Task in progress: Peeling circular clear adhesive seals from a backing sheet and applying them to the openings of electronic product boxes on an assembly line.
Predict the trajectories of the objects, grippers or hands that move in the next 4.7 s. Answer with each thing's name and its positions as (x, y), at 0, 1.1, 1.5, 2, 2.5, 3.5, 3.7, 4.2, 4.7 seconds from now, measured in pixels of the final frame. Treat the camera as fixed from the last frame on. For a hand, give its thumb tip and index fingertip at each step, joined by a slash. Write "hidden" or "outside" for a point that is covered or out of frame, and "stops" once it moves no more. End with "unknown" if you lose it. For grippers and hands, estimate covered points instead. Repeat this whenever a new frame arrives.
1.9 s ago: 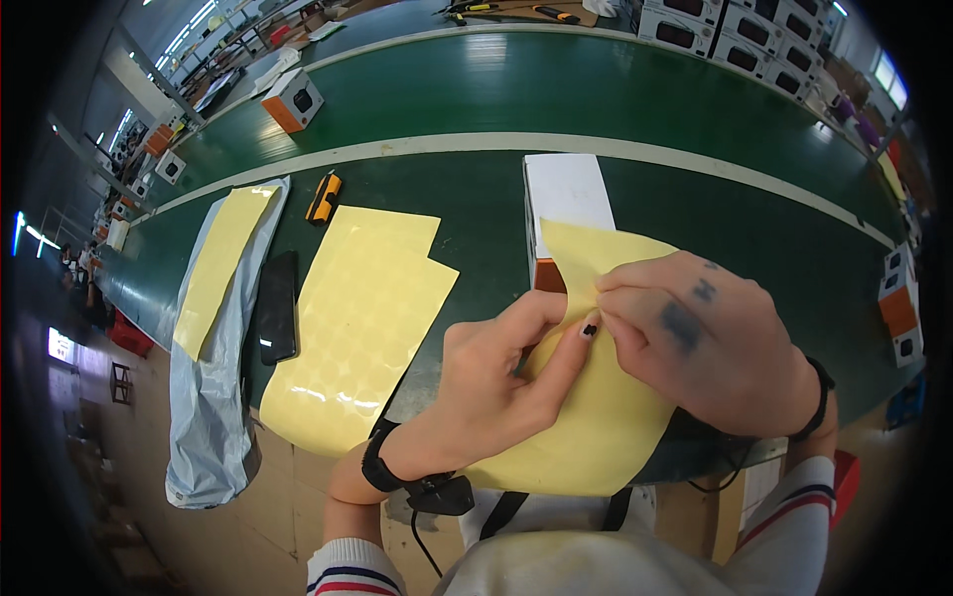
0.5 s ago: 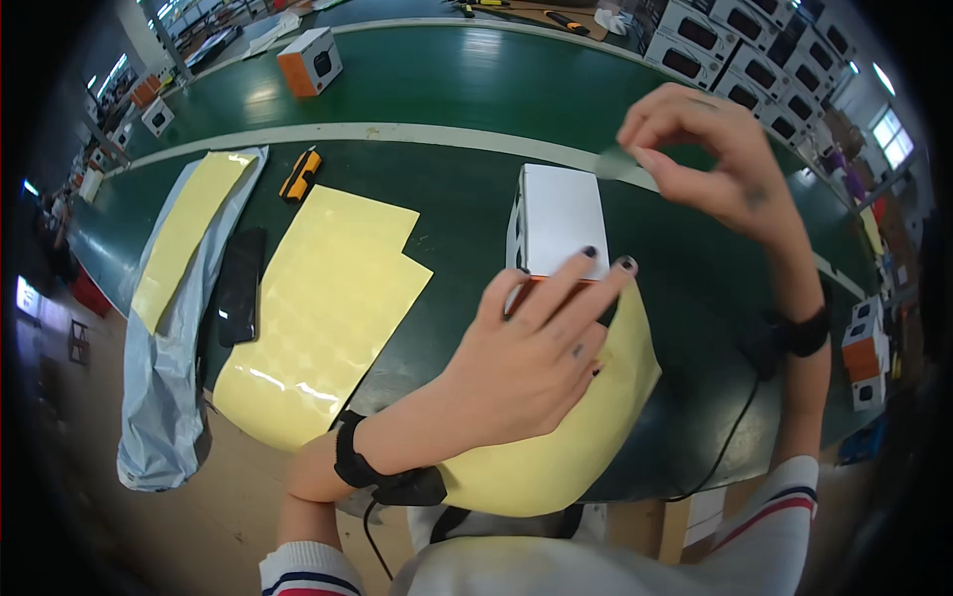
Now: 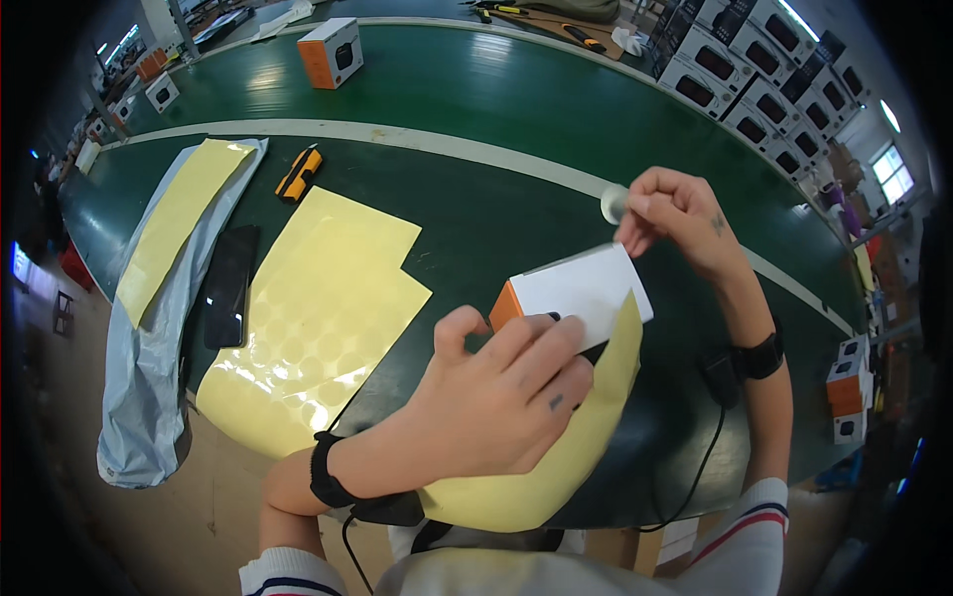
yellow seal backing sheet: (551, 444) (554, 434) (547, 438) (570, 488) (596, 400) (467, 367) (484, 370) (545, 426) (555, 453)
white and orange product box: (578, 298) (593, 309) (584, 314) (593, 311) (821, 343) (847, 334) stops
white and orange product box: (331, 54) (331, 54) (331, 54) (331, 54) (331, 54) (417, 55) (450, 73) (617, 164) (625, 280)
clear round adhesive seal: (614, 204) (584, 264) hidden hidden hidden hidden hidden hidden hidden
left hand: (559, 403)/(556, 383) (567, 381)/(571, 379) (562, 375)/(562, 378) (556, 454)/(555, 461) (535, 328)/(575, 301) (469, 255)/(472, 230) (482, 258)/(485, 229) (511, 344)/(522, 295) (538, 385)/(538, 378)
right hand: (636, 194)/(625, 206) (610, 269)/(613, 261) (634, 327)/(634, 320) (632, 360)/(613, 280) (812, 349)/(841, 332) (408, 78)/(413, 30) (440, 91)/(439, 44) (572, 167)/(604, 114) (641, 302)/(646, 247)

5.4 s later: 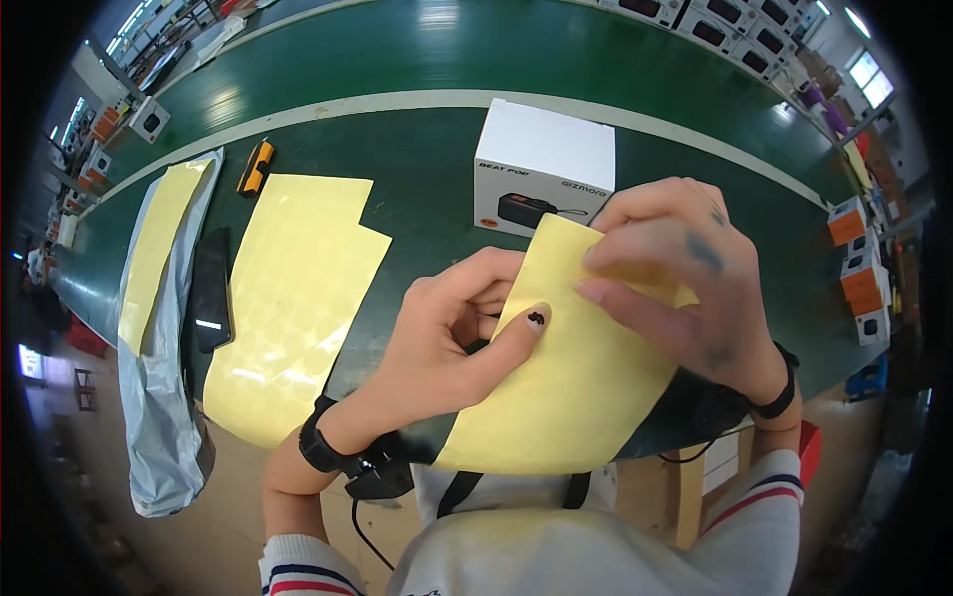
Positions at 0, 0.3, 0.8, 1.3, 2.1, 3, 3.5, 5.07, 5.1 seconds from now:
yellow seal backing sheet: (563, 365) (559, 370) (540, 378) (537, 383) (551, 361) (543, 356) (516, 347) (506, 374) (507, 376)
clear round adhesive seal: hidden hidden (551, 273) (555, 277) (554, 263) (624, 127) (552, 104) hidden hidden
left hand: (539, 312)/(554, 276) (532, 297)/(542, 270) (535, 306)/(537, 284) (534, 309)/(534, 289) (530, 294)/(544, 265) (520, 288)/(516, 264) (537, 247)/(523, 221) (546, 258)/(541, 233) (553, 263)/(547, 239)
right hand: (605, 286)/(604, 255) (597, 286)/(595, 273) (585, 288)/(576, 263) (591, 286)/(579, 270) (594, 285)/(585, 257) (640, 129)/(638, 133) (567, 95)/(567, 99) (623, 131)/(603, 109) (604, 165)/(586, 109)

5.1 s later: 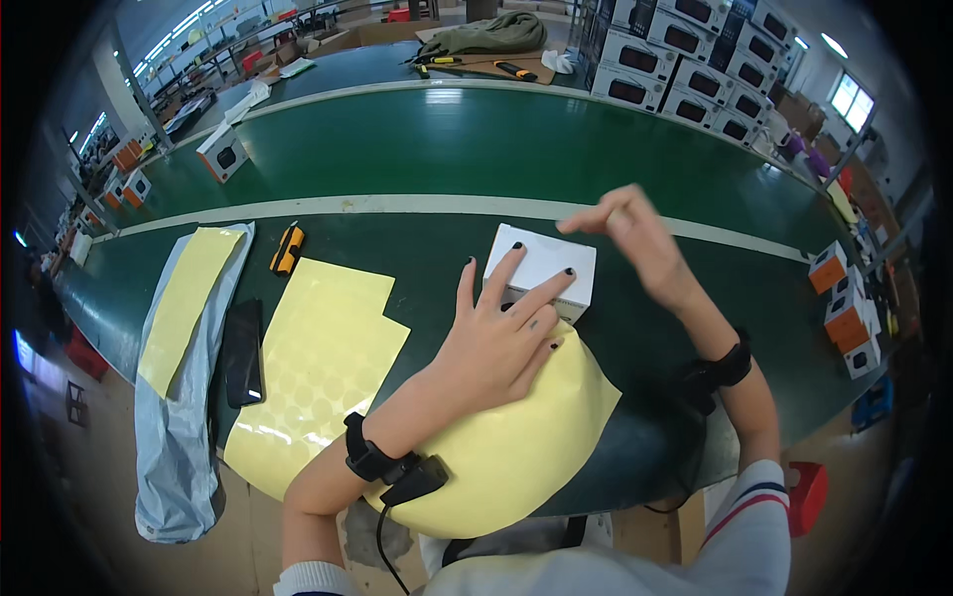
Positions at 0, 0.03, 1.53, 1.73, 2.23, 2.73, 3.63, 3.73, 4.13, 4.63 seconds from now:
yellow seal backing sheet: (509, 440) (510, 441) (526, 424) (539, 423) hidden hidden hidden (532, 352) (486, 413) (494, 366)
white and orange product box: (542, 273) (543, 272) (822, 264) stops
white and orange product box: (222, 153) (222, 153) (222, 153) (222, 153) (222, 153) (229, 151) (270, 163) (267, 158) (237, 249) (629, 381)
left hand: (541, 348)/(537, 329) (546, 352)/(541, 334) (518, 319)/(520, 307) (523, 314)/(523, 296) (549, 310)/(559, 287) (529, 312)/(540, 287) (557, 313)/(569, 289) (555, 308)/(567, 285) (544, 308)/(558, 286) (459, 256)/(466, 235)
right hand: (601, 245)/(586, 225) (586, 273)/(573, 226) (533, 232)/(529, 177) (416, 235)/(406, 188) (252, 146)/(261, 108) (254, 151)/(257, 124) (296, 165)/(289, 138) (302, 168)/(288, 138) (464, 279)/(360, 162) (678, 439)/(639, 381)

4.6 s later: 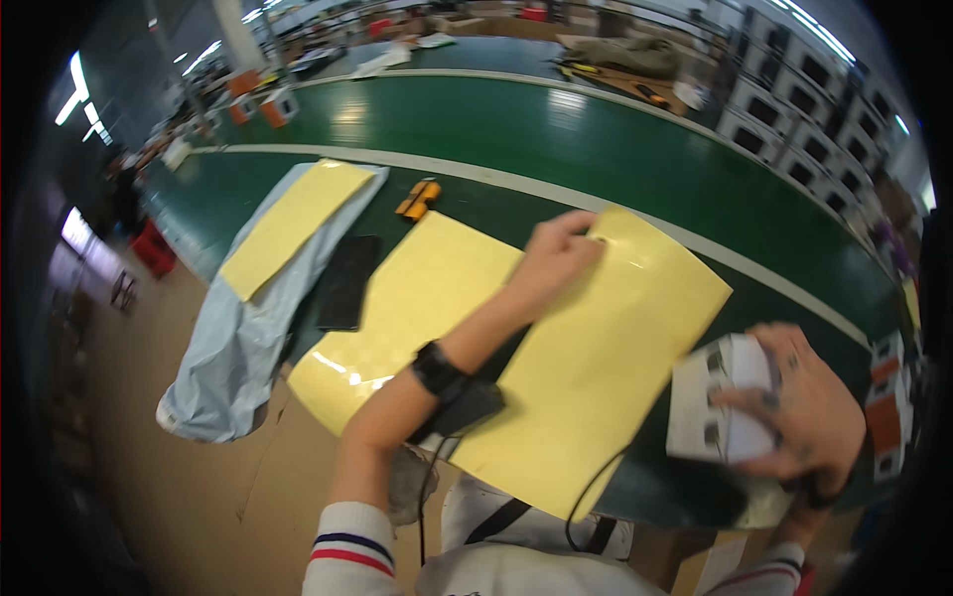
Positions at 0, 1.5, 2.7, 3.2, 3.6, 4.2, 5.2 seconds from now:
yellow seal backing sheet: (603, 358) (674, 333) (659, 347) (658, 357) (660, 356) (655, 351) (607, 321)
white and orange product box: (722, 399) (781, 332) (781, 332) (781, 332) (781, 332) (781, 332) (741, 314)
clear round adhesive seal: hidden hidden (693, 324) (690, 329) (688, 330) (717, 309) (778, 245)
left hand: (604, 247)/(613, 231) (659, 344)/(663, 312) (660, 363)/(672, 331) (661, 365)/(672, 337) unknown
right hand: (742, 467)/(731, 401) (741, 297)/(754, 268) (708, 357)/(719, 334) (700, 359)/(713, 334) (697, 359)/(710, 337) (732, 307)/(735, 306) (791, 246)/(778, 246)

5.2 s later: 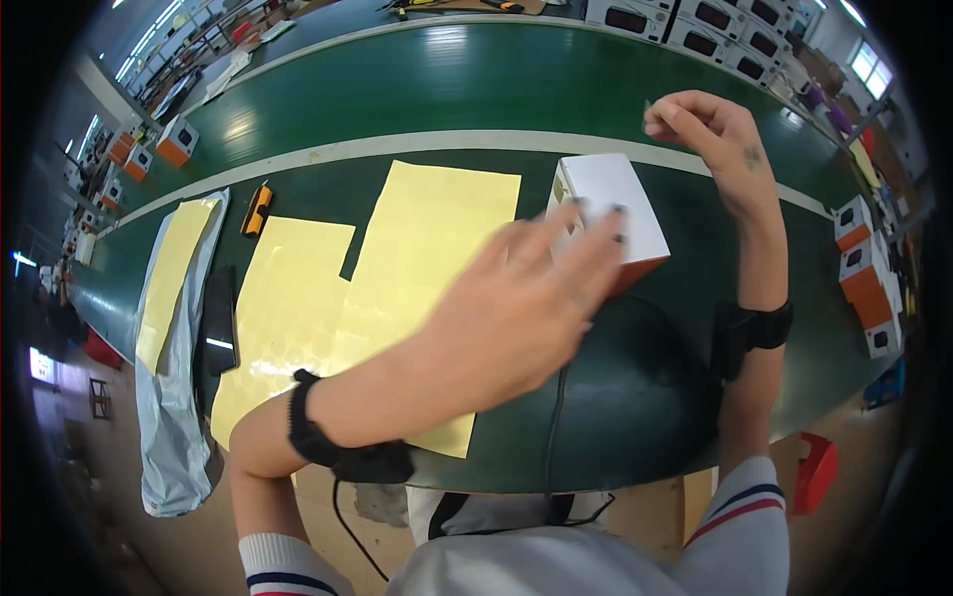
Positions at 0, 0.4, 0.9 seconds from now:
white and orange product box: (610, 221) (597, 235) (575, 268)
clear round adhesive seal: (649, 113) (668, 108) (637, 130)
left hand: (552, 305)/(594, 226) (540, 291)/(582, 256) (543, 327)/(584, 272)
right hand: (668, 110)/(653, 115) (688, 106)/(670, 108) (658, 129)/(642, 134)

